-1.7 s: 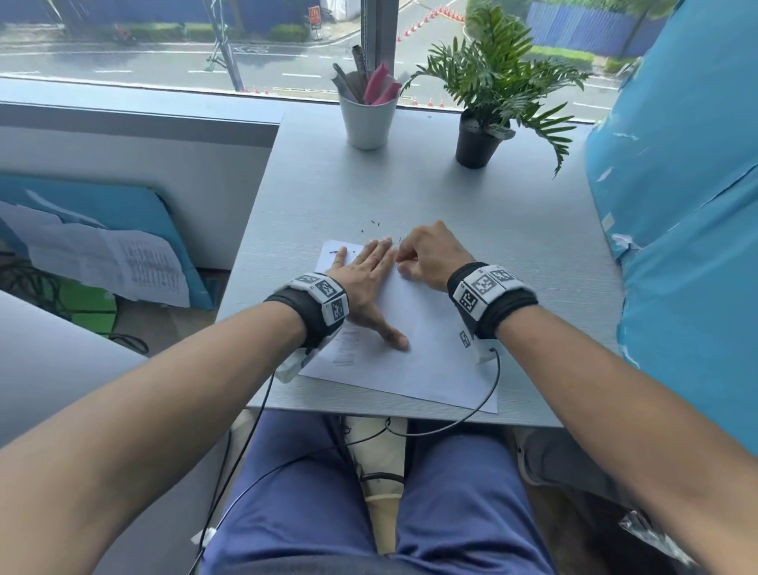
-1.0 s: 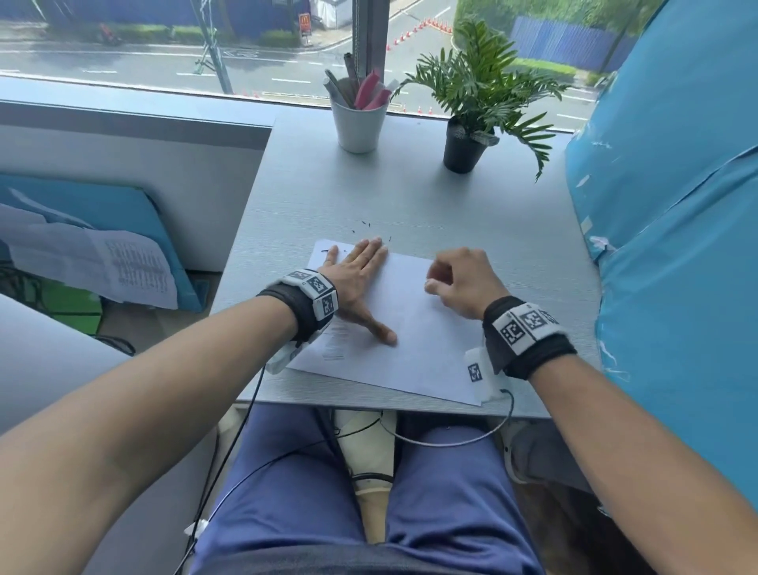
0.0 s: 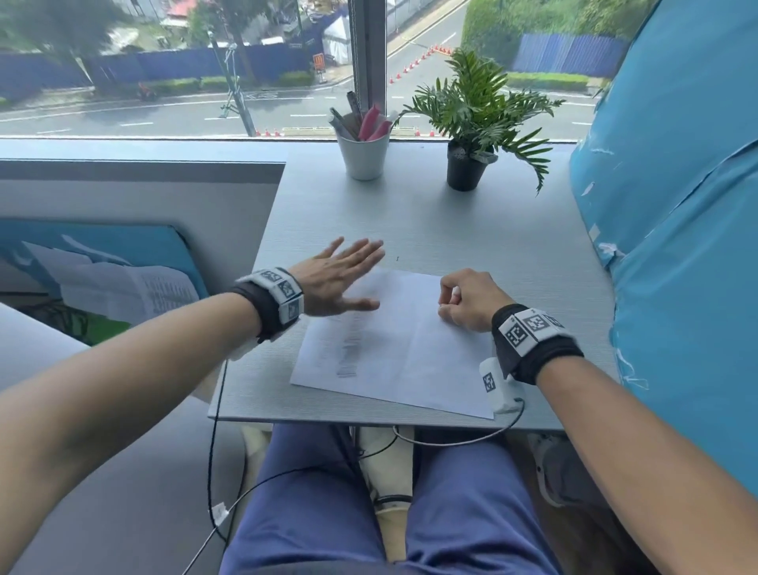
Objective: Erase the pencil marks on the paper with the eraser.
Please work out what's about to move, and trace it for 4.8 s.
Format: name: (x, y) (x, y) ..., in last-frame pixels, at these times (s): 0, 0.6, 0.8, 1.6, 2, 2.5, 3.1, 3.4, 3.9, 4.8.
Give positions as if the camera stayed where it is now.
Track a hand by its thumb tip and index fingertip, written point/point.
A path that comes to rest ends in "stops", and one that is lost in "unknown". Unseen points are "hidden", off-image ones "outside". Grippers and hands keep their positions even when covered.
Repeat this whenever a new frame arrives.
white sheet of paper: (398, 339) (398, 339) (398, 339) (406, 333) (411, 328) stops
small eraser: (442, 311) (441, 311) (441, 310) (387, 289) (357, 303) (371, 280) (374, 287) (361, 304) (376, 282) (391, 281)
left hand: (378, 306)/(382, 253) (344, 292)/(341, 244) (361, 350)/(382, 299) (368, 344)/(361, 270) (377, 345)/(363, 271) (377, 345)/(360, 272) (377, 345)/(360, 272) (377, 345)/(365, 276) (379, 344)/(366, 273) (375, 347)/(372, 271)
right hand: (444, 310)/(446, 309) (444, 310)/(446, 309) (444, 311)/(446, 310) (388, 290)/(388, 286) (359, 303)/(359, 300) (372, 283)/(375, 282) (372, 286)/(370, 281) (365, 303)/(365, 307) (376, 281)/(380, 283) (394, 280)/(398, 278)

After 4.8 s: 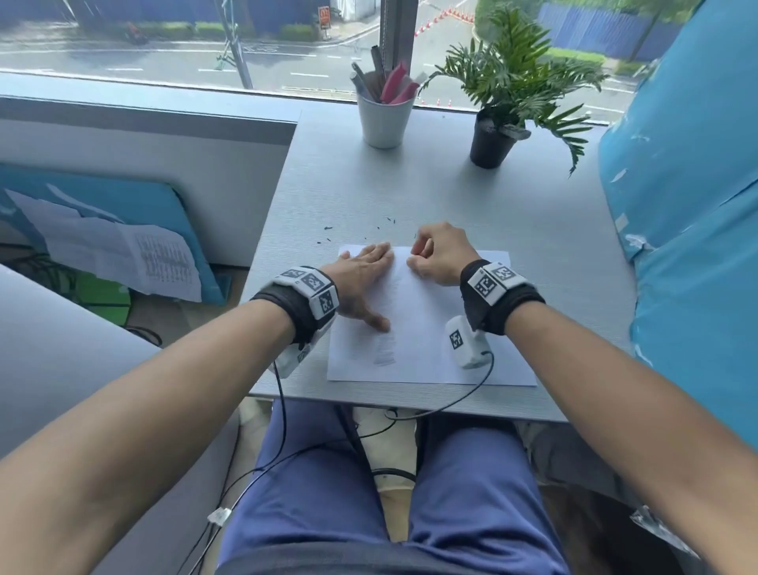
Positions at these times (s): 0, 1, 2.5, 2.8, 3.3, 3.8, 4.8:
small eraser: (410, 260) (399, 261) (400, 272) (405, 264) (393, 315) (396, 284) (384, 330)
left hand: (390, 327)/(389, 247) (391, 341)/(391, 246) (388, 345)/(401, 252) (389, 345)/(403, 252) (386, 347)/(400, 251) (387, 345)/(400, 252) (381, 367)/(390, 266)
right hand: (413, 259)/(416, 257) (401, 260)/(405, 264) (405, 275)/(407, 277) (408, 266)/(410, 265) (399, 316)/(398, 318) (400, 287)/(399, 287) (392, 329)/(391, 330)

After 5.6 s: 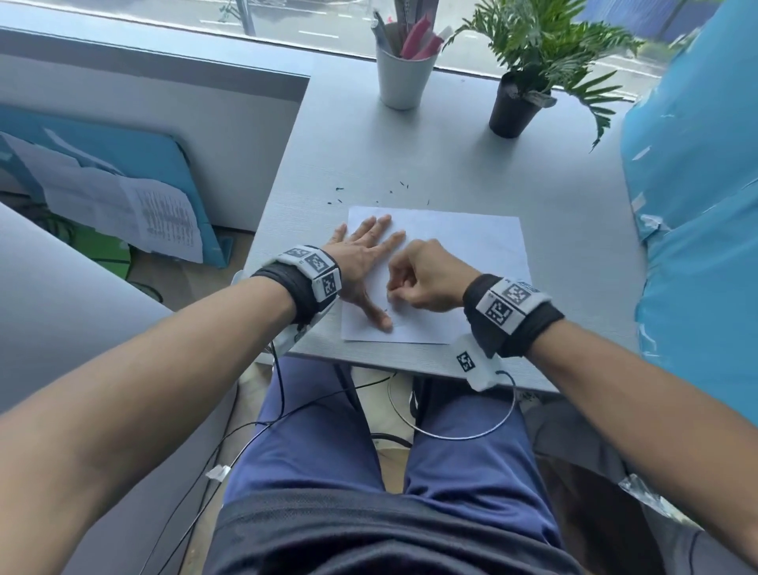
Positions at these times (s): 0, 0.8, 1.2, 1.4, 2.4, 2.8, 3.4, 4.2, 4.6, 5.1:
small eraser: (391, 295) (390, 287) (387, 282) (393, 252) (400, 294) (402, 298) (437, 256) (417, 253) (395, 296) (413, 252)
left hand: (388, 330)/(399, 228) (388, 328)/(396, 224) (390, 325)/(396, 221) (391, 326)/(399, 221) (391, 326)/(406, 226) (391, 326)/(407, 228) (389, 259)/(403, 218) (400, 312)/(406, 240) (396, 319)/(405, 236) (395, 319)/(406, 232)
right hand: (399, 296)/(396, 297) (396, 289)/(397, 288) (396, 283)/(394, 284) (398, 254)/(401, 256) (404, 295)/(402, 294) (405, 296)/(405, 297) (440, 257)/(443, 256) (421, 253)/(423, 250) (399, 297)/(398, 293) (415, 253)/(418, 250)

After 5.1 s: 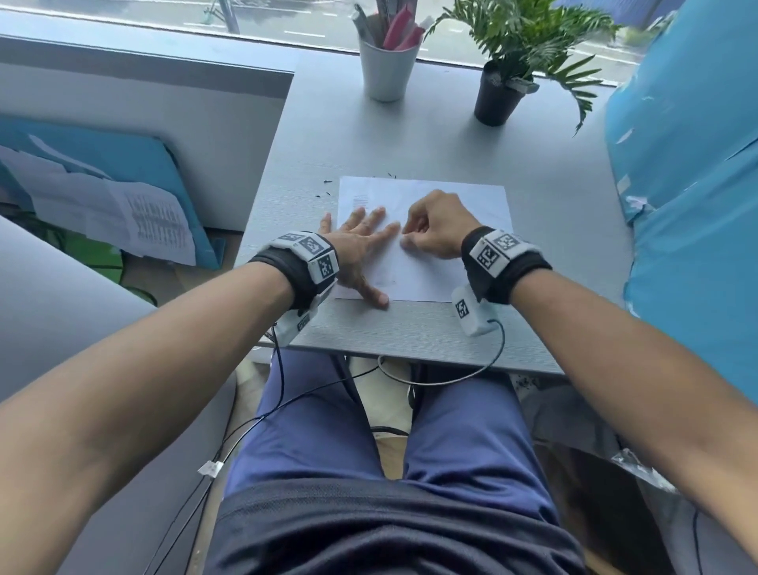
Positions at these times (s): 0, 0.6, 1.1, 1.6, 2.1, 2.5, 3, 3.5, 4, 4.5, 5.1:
small eraser: (403, 241) (378, 286) (394, 242) (377, 273) (379, 246) (380, 258) (378, 279) (415, 248) (424, 251) (423, 252) (422, 263)
left hand: (387, 308)/(395, 222) (383, 313)/(395, 221) (384, 315)/(392, 222) (384, 315)/(389, 217) (368, 302)/(384, 215) (366, 304)/(382, 214) (366, 302)/(383, 214) (400, 300)/(398, 221) (399, 309)/(417, 234) stops
right hand: (404, 242)/(407, 238) (384, 289)/(384, 286) (397, 241)/(400, 240) (382, 273)/(383, 272) (383, 248)/(385, 247) (383, 256)/(385, 256) (382, 277)/(384, 277) (421, 249)/(412, 248) (427, 256)/(424, 255) (423, 254)/(421, 254) (426, 264)/(423, 265)

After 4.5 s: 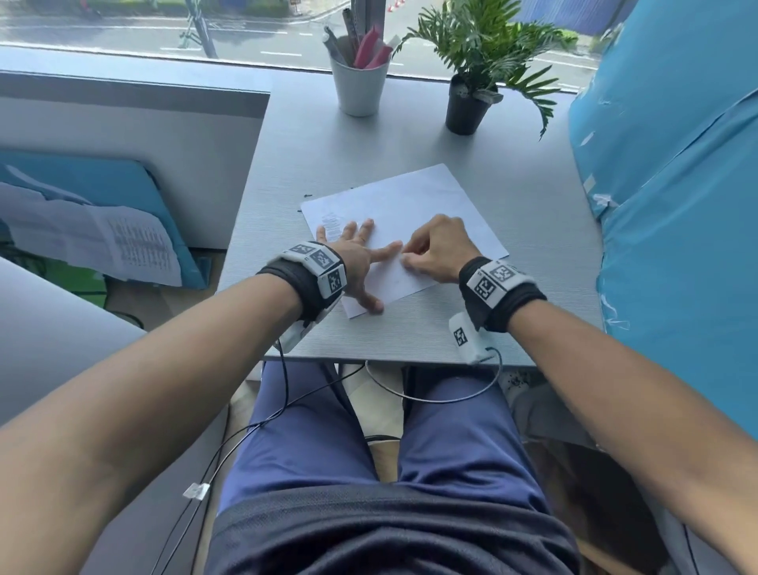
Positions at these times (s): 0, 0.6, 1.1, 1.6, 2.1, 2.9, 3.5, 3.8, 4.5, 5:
small eraser: (403, 257) (403, 268) (406, 267) (432, 248) (433, 249) (411, 262) (391, 282) (391, 284) (442, 254) (446, 259)
left hand: (382, 314)/(397, 240) (382, 314)/(397, 241) (382, 315)/(399, 242) (409, 324)/(414, 266) (423, 320)/(436, 269) (386, 320)/(399, 241) (385, 308)/(400, 243) (385, 309)/(400, 244) (398, 311)/(418, 264) (396, 255)/(397, 203)
right hand: (403, 260)/(401, 259) (407, 268)/(403, 270) (411, 267)/(408, 269) (439, 248)/(438, 250) (437, 249)/(437, 249) (416, 260)/(414, 260) (395, 280)/(392, 280) (395, 282)/(393, 285) (444, 254)/(444, 253) (447, 260)/(448, 260)

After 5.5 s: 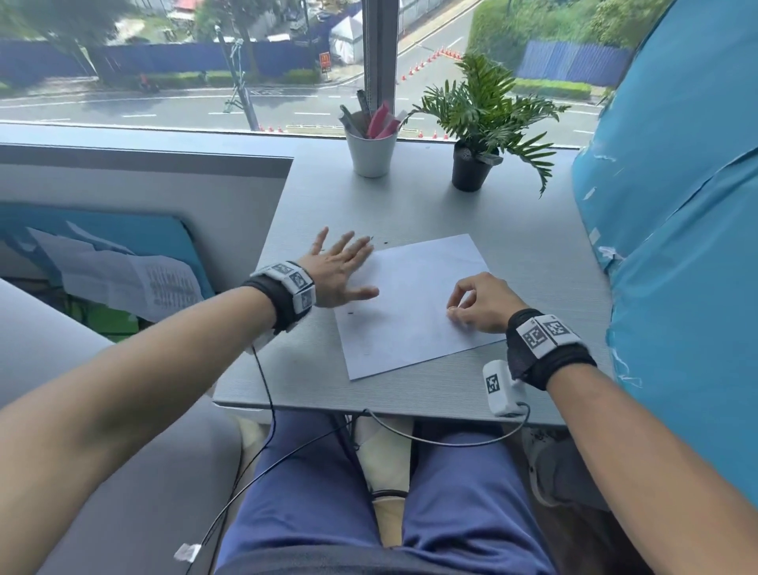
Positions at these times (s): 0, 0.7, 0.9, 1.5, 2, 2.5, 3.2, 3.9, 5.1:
white sheet of paper: (417, 303) (417, 303) (417, 303) (417, 303) (417, 303) (417, 303) (417, 303) (427, 306) (429, 281)
small eraser: (450, 312) (449, 313) (449, 313) (465, 328) (395, 304) (352, 288) (358, 288) (378, 284) (383, 310)
left hand: (378, 290)/(371, 246) (350, 332)/(366, 281) (345, 338)/(358, 292) (368, 350)/(369, 275) (369, 358)/(354, 266) (370, 357)/(353, 264) (369, 359)/(351, 265) (362, 332)/(354, 291) (373, 338)/(383, 272)
right hand: (451, 314)/(452, 313) (451, 315)/(452, 314) (450, 314)/(452, 312) (467, 331)/(470, 330) (400, 301)/(396, 305) (354, 287)/(355, 285) (361, 287)/(363, 287) (380, 286)/(382, 283) (387, 308)/(388, 306)

